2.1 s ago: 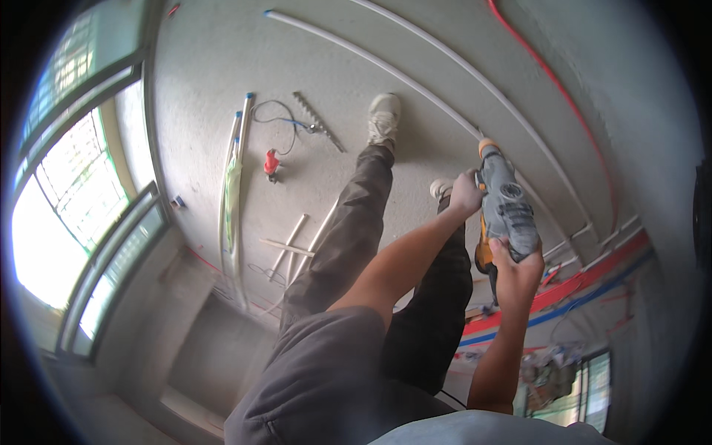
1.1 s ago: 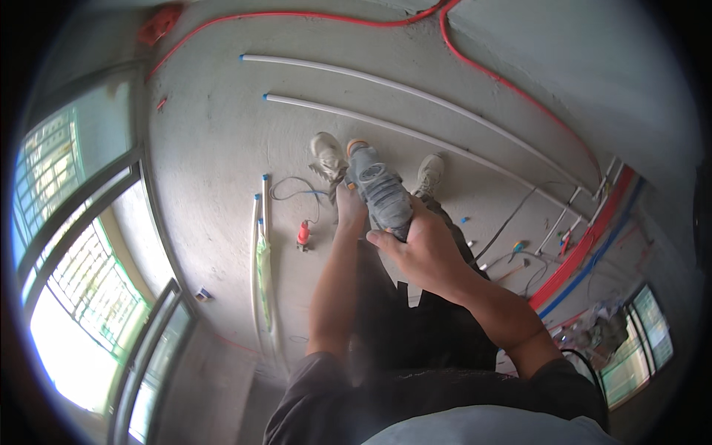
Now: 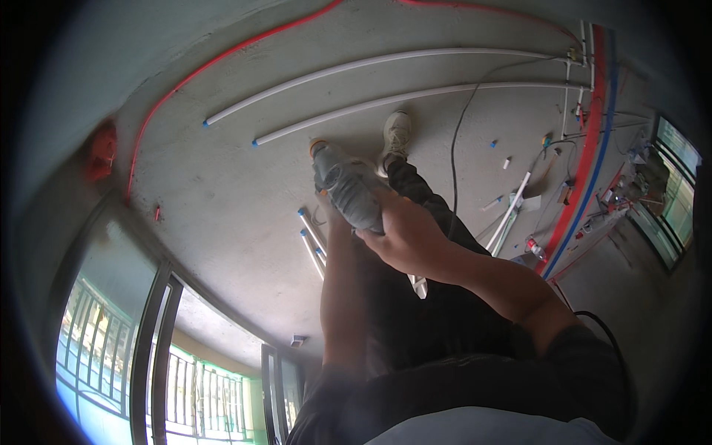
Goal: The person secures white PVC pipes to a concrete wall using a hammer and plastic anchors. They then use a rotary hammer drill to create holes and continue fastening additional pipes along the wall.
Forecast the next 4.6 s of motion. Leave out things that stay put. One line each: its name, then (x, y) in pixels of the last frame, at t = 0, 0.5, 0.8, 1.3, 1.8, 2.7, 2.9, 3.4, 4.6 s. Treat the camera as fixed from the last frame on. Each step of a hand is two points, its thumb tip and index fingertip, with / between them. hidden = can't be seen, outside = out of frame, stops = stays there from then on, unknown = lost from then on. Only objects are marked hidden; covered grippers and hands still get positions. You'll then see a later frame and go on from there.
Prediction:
grey and orange rotary hammer drill: (348, 189) (374, 137) (372, 111) (363, 94) (366, 87) (362, 80) (361, 79) (354, 81) (334, 83)
left hand: (343, 169)/(346, 164) (358, 127)/(362, 123) (358, 102)/(359, 104) (348, 90)/(346, 94) (347, 86)/(345, 91) (347, 82)/(344, 86) (346, 85)/(343, 86) (344, 85)/(342, 87) (337, 80)/(336, 83)
right hand: (364, 230)/(365, 200) (388, 168)/(393, 145) (377, 134)/(384, 120) (361, 107)/(366, 94) (354, 97)/(361, 92) (347, 93)/(352, 89) (345, 94)/(349, 89) (339, 92)/(345, 83) (328, 96)/(338, 82)

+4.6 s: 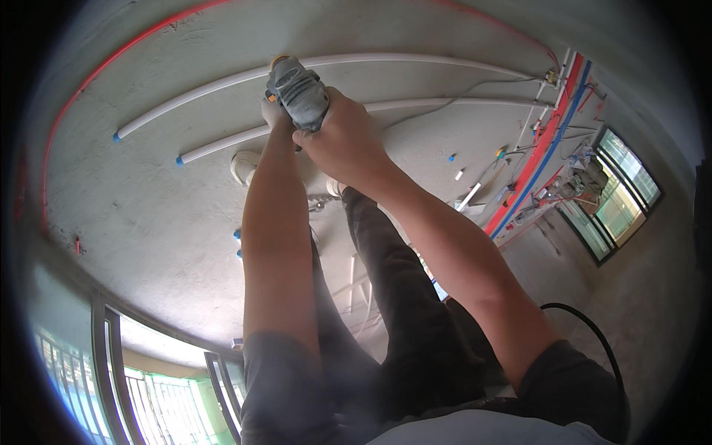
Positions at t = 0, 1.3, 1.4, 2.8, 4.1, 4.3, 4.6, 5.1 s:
grey and orange rotary hammer drill: (298, 95) (324, 201) (325, 200) (316, 184) (303, 164) (303, 162) (304, 159) (290, 157)
left hand: (296, 81)/(294, 85) (319, 170)/(319, 169) (319, 169)/(319, 168) (311, 156)/(311, 155) (302, 144)/(301, 145) (302, 142)/(301, 142) (302, 138)/(303, 139) (300, 125)/(298, 124)
right hand: (300, 133)/(315, 106) (345, 257)/(348, 231) (344, 256)/(348, 230) (334, 233)/(340, 204) (311, 206)/(320, 173) (311, 203)/(319, 173) (307, 199)/(316, 172) (299, 193)/(311, 175)

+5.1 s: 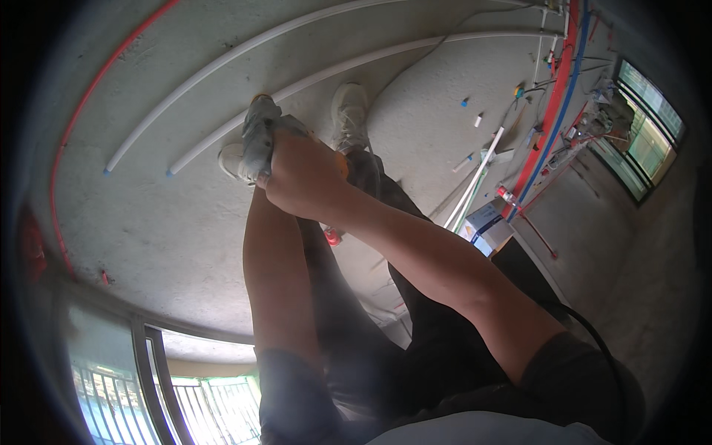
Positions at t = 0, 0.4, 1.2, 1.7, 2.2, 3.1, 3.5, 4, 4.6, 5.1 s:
grey and orange rotary hammer drill: (263, 139) (284, 152) (519, 216) (567, 199) (575, 222) (561, 159) (518, 133) (544, 120) stops
wooden-handled hammer: hidden hidden hidden (521, 110) (521, 110) (521, 110) (521, 110) (521, 110) (514, 104) (533, 74)
bunch of green plastic anchors: hidden hidden hidden hidden (549, 61) (549, 61) (549, 61) (541, 55) (564, 87) (526, 81)
left hand: (274, 103)/(272, 103) (284, 120)/(281, 117) (321, 248)/(309, 237) (293, 337)/(294, 338) (518, 146)/(515, 152) (573, 73)/(572, 72) (520, 54)/(517, 47) (535, 49)/(537, 48) (543, 92)/(540, 85) (508, 82)/(504, 75)
right hand: (265, 176)/(276, 152) (301, 203)/(305, 177) (502, 233)/(502, 200) (549, 209)/(548, 195) (568, 228)/(566, 226) (558, 169)/(555, 168) (514, 148)/(512, 149) (537, 116)/(543, 114) (515, 104)/(518, 95) (530, 68)/(533, 62)

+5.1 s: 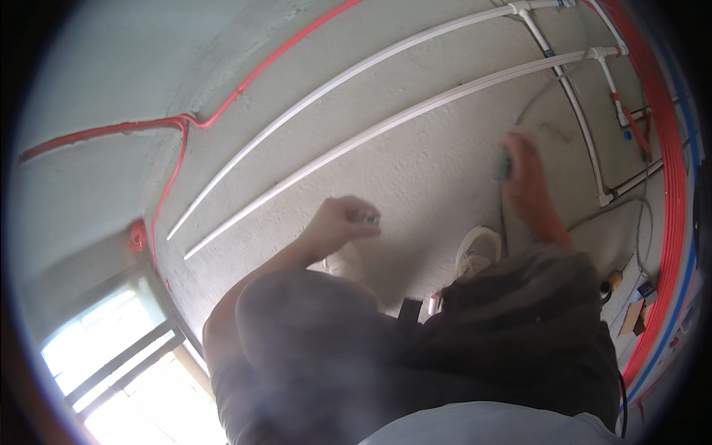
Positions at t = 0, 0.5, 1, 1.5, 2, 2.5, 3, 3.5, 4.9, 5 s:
wooden-handled hammer: (512, 178) (388, 203) (398, 200) (407, 195) (428, 199) (447, 201) (458, 187) (427, 203) (502, 116) (501, 116)
bunch of green plastic anchors: (369, 219) (354, 194) (333, 205) (329, 206) (331, 203) (329, 208) (320, 208) (337, 216) (441, 84) (445, 83)
left hand: (373, 230)/(373, 218) (364, 199)/(357, 185) (339, 203)/(340, 197) (337, 207)/(333, 196) (337, 208)/(335, 203) (335, 208)/(332, 202) (312, 203)/(313, 206) (329, 203)/(329, 205) (447, 88)/(449, 82) (450, 88)/(453, 82)
right hand: (508, 166)/(502, 145) (368, 186)/(367, 185) (343, 198)/(351, 201) (341, 202)/(348, 202) (340, 209)/(346, 205) (333, 212)/(339, 207) (512, 146)/(518, 148) (597, 218)/(611, 212) (504, 150)/(513, 133) (504, 150)/(513, 134)

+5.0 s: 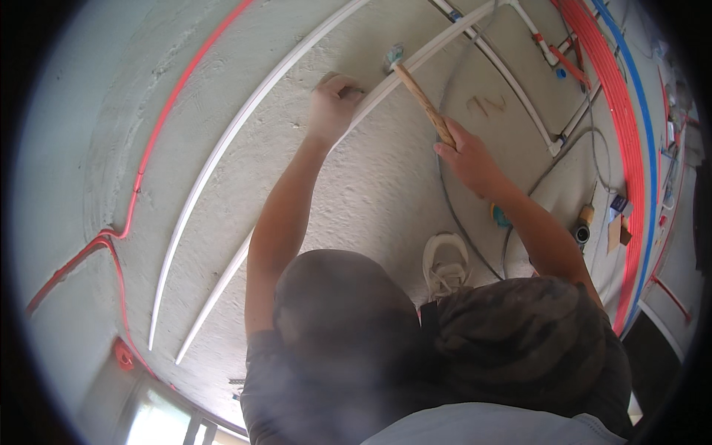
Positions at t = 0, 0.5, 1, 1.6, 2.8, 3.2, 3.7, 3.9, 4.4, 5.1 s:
wooden-handled hammer: (423, 100) (404, 110) (406, 121) (420, 107) (359, 29) (408, 3) (456, 2) outside outside (410, 140)
bunch of green plastic anchors: (347, 92) (350, 88) (352, 89) (350, 94) (344, 100) hidden hidden hidden hidden (332, 95)
left hand: (355, 92)/(356, 84) (352, 91)/(351, 76) (341, 93)/(340, 94) (352, 92)/(352, 87) (354, 97)/(354, 91) (359, 107)/(371, 93) (362, 99)/(365, 94) (361, 100)/(363, 95) (359, 92)/(359, 88) (342, 92)/(345, 85)
right hand: (440, 145)/(443, 120) (431, 163)/(434, 133) (437, 165)/(437, 147) (440, 151)/(443, 147) (386, 85)/(393, 58) (431, 41)/(442, 33) (462, 21)/(467, 18) (459, 22)/(464, 20) (459, 23)/(465, 25) (436, 185)/(435, 171)

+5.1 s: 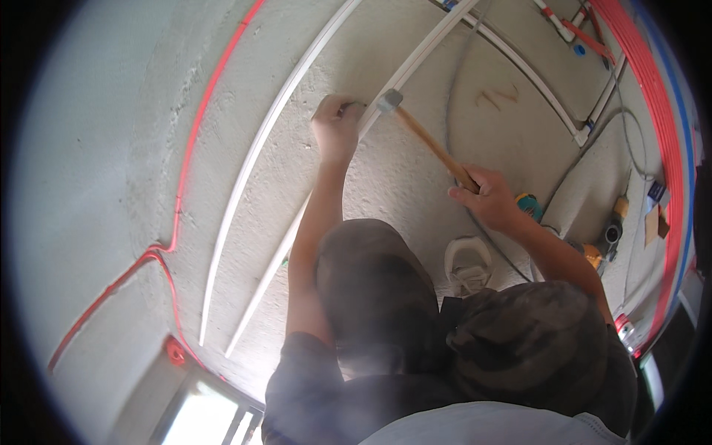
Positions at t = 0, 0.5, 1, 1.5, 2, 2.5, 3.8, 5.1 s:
wooden-handled hammer: (429, 142) (424, 121) (431, 111) (429, 119) (435, 115) (418, 112) (408, 148) (282, 248)
bunch of green plastic anchors: (344, 110) (361, 106) (358, 106) (354, 107) (351, 108) (362, 105) hidden (327, 281)
left hand: (353, 105)/(354, 98) (361, 104)/(362, 94) (364, 103)/(369, 98) (361, 109)/(366, 106) (355, 101)/(359, 94) (361, 105)/(363, 89) (326, 257)/(328, 252) (263, 271)/(261, 271)
right hand: (452, 193)/(452, 176) (448, 164)/(453, 155) (451, 162)/(454, 143) (447, 166)/(453, 153) (454, 158)/(458, 141) (452, 154)/(455, 130) (428, 173)/(422, 146) (310, 259)/(300, 241)

